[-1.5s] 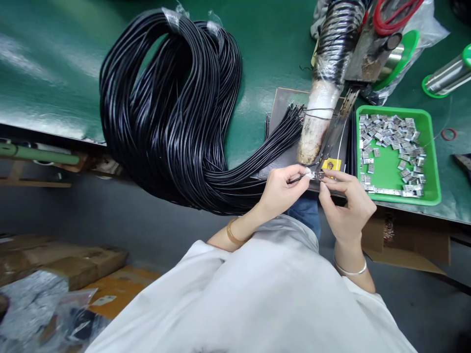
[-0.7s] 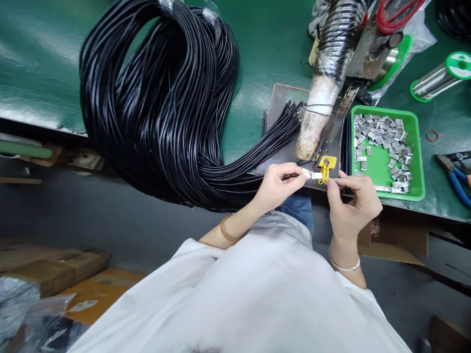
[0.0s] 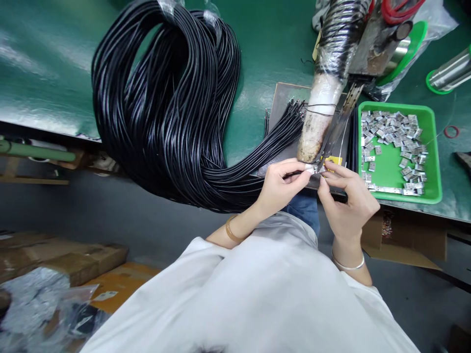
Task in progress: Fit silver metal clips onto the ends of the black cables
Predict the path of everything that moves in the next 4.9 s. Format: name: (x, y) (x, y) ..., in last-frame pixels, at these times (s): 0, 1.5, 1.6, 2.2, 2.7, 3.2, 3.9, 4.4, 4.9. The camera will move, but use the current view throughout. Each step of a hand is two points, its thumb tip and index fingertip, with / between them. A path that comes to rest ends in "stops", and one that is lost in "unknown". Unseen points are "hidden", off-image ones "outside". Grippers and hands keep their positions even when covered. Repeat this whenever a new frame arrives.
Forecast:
yellow plastic clamp: (334, 162) (332, 168) (330, 169) (328, 181) (337, 167) stops
black cable: hidden hidden hidden hidden (286, 158) (310, 204) (299, 179) (302, 189) (298, 188)
silver metal clip: hidden hidden hidden hidden hidden (368, 166) (351, 189) (322, 183) (320, 179)
left hand: (313, 172)/(317, 175) (277, 142)/(279, 146) (265, 134)/(265, 136) (275, 143)/(279, 134) (284, 159)/(284, 160) (300, 209)/(303, 209) (318, 183)/(309, 181) (328, 200)/(319, 198) (320, 190)/(317, 191)
right hand: (323, 182)/(322, 183) (328, 180)/(338, 190) (326, 186)/(336, 194) (327, 195)/(342, 206) (367, 221)/(370, 209) (372, 166)/(374, 167) (348, 191)/(353, 194) (326, 188)/(324, 189) (323, 186)/(321, 184)

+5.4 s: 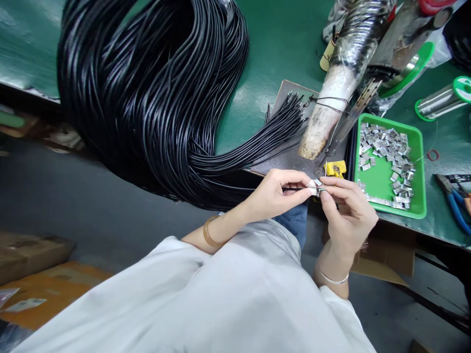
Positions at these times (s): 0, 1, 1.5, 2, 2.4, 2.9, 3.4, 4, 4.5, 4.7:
black cable: (294, 188) (291, 181) (294, 178) (295, 176) (296, 171) (296, 173) stops
silver metal clip: (318, 184) (315, 186) (324, 180) (323, 175) (321, 171) stops
left hand: (316, 193)/(315, 195) (316, 187)/(310, 190) (316, 183)/(313, 187) (313, 179)/(315, 180) (315, 174)/(315, 173) (314, 175)/(314, 176) (312, 177)/(312, 178) stops
right hand: (322, 192)/(321, 188) (336, 191)/(335, 184) (329, 190)/(334, 189) (318, 188)/(323, 187) (320, 183)/(323, 181) (320, 183)/(321, 180) (318, 187)/(320, 190) (320, 181)/(322, 181) stops

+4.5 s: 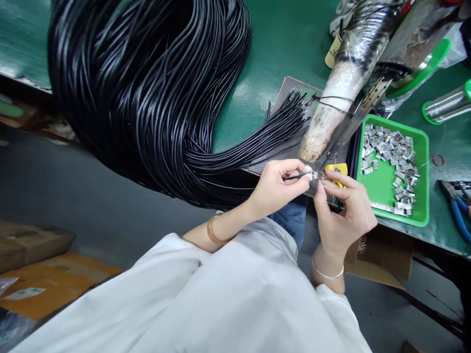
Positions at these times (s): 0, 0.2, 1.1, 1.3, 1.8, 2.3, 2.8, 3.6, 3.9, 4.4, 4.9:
silver metal clip: (319, 176) (320, 175) (321, 175) (321, 175) (319, 177) (322, 183) (320, 189) (322, 176) stops
left hand: (314, 178)/(309, 182) (314, 177)/(309, 182) (311, 177)/(308, 183) (310, 178)/(307, 184) (312, 179)/(309, 183) (313, 185)/(312, 190) (311, 190)/(313, 190) (313, 178)/(311, 185) stops
right hand: (320, 186)/(321, 189) (320, 186)/(322, 188) (320, 186)/(321, 188) (320, 186)/(322, 187) (319, 188)/(321, 191) (327, 187)/(332, 187) (327, 189)/(334, 191) (322, 188)/(326, 190) (321, 185)/(324, 187) (323, 187)/(326, 191) (322, 184)/(324, 186)

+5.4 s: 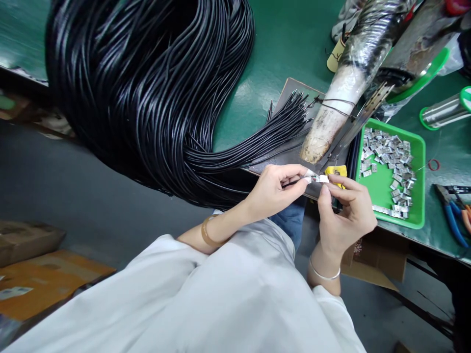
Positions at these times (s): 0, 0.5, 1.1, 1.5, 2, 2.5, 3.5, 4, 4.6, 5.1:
black cable: (292, 181) (292, 181) (293, 184) (301, 197) (293, 192) (293, 183) (294, 182) (293, 205) hidden hidden
silver metal clip: (322, 178) (323, 178) (324, 183) (325, 194) (320, 189) (321, 184) (319, 179) (306, 211) hidden hidden
black cable: hidden hidden hidden hidden hidden hidden hidden hidden (309, 203) (291, 180)
silver metal clip: hidden hidden hidden hidden hidden hidden hidden hidden (367, 175) (347, 179)
left hand: (311, 181)/(315, 184) (310, 182)/(319, 179) (310, 186)/(318, 186) (310, 196)/(318, 194) (309, 191)/(312, 195) (311, 182)/(310, 186) (311, 180)/(308, 185) (302, 206)/(303, 204) (302, 206)/(305, 208) (307, 184)/(301, 185)
right hand: (323, 187)/(326, 190) (321, 184)/(325, 185) (333, 191)/(339, 191) (335, 187)/(340, 194) (326, 191)/(331, 190) (349, 197)/(359, 195) (319, 189)/(322, 190) (391, 206)/(410, 203) (368, 179)/(372, 182) (370, 185)/(376, 187)

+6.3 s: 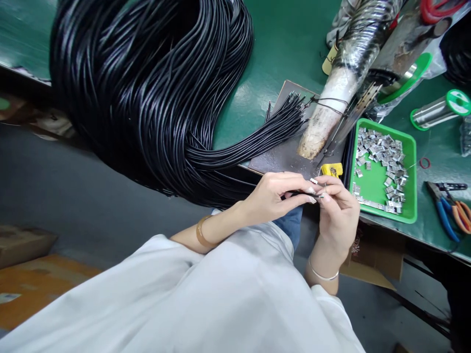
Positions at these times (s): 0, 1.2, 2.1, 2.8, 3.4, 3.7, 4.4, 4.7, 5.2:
black cable: (296, 193) (293, 180) (292, 177) (294, 172) (293, 178) (294, 175) (294, 176) (293, 178) (295, 184)
silver metal clip: (320, 194) (321, 180) (316, 175) (318, 171) (319, 175) (319, 173) (320, 173) (319, 174) (317, 188)
left hand: (315, 199)/(315, 197) (312, 184)/(308, 184) (314, 182)/(309, 184) (317, 173)/(310, 178) (310, 180)/(311, 183) (309, 176)/(308, 181) (310, 177)/(310, 181) (309, 178)/(310, 182) (308, 190)/(307, 192)
right hand: (319, 192)/(317, 196) (327, 192)/(333, 190) (316, 188)/(322, 191) (315, 183)/(318, 186) (319, 184)/(322, 182) (316, 184)/(318, 183) (316, 180)/(320, 180) (315, 183)/(318, 185) (392, 216)/(402, 211)

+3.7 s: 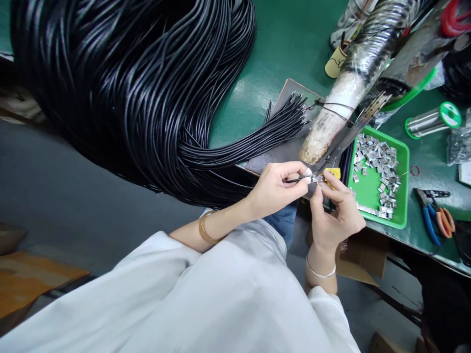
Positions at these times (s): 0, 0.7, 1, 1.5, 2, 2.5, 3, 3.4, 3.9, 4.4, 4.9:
black cable: (294, 179) (293, 180) (292, 182) (294, 188) (291, 193) (291, 187) (293, 180) (293, 176) (293, 181) hidden hidden
silver metal clip: (319, 178) (320, 179) (319, 180) (316, 193) (324, 195) (319, 186) (319, 179) (321, 176) (320, 181) hidden hidden
bundle of black cables: (136, 93) (136, 93) (136, 93) (136, 93) (136, 93) (136, 93) (136, 93) (136, 93) (136, 93) (136, 93) (80, 76)
left hand: (309, 181)/(307, 186) (309, 182)/(309, 186) (309, 183)/(309, 186) (307, 195)/(305, 197) (307, 198)/(304, 202) (314, 195)/(300, 203) (312, 182)/(311, 189) (313, 179)/(313, 185) (311, 184)/(307, 190) (270, 157)/(271, 146) (253, 156)/(253, 151)
right hand: (315, 189)/(317, 188) (315, 185)/(319, 186) (314, 188)/(318, 191) (392, 227)/(402, 224) (326, 202)/(331, 204) (333, 194)/(341, 201) (315, 189)/(319, 187) (316, 185)/(317, 184) (315, 192)/(320, 192) (379, 208)/(396, 207) (352, 177)/(360, 178)

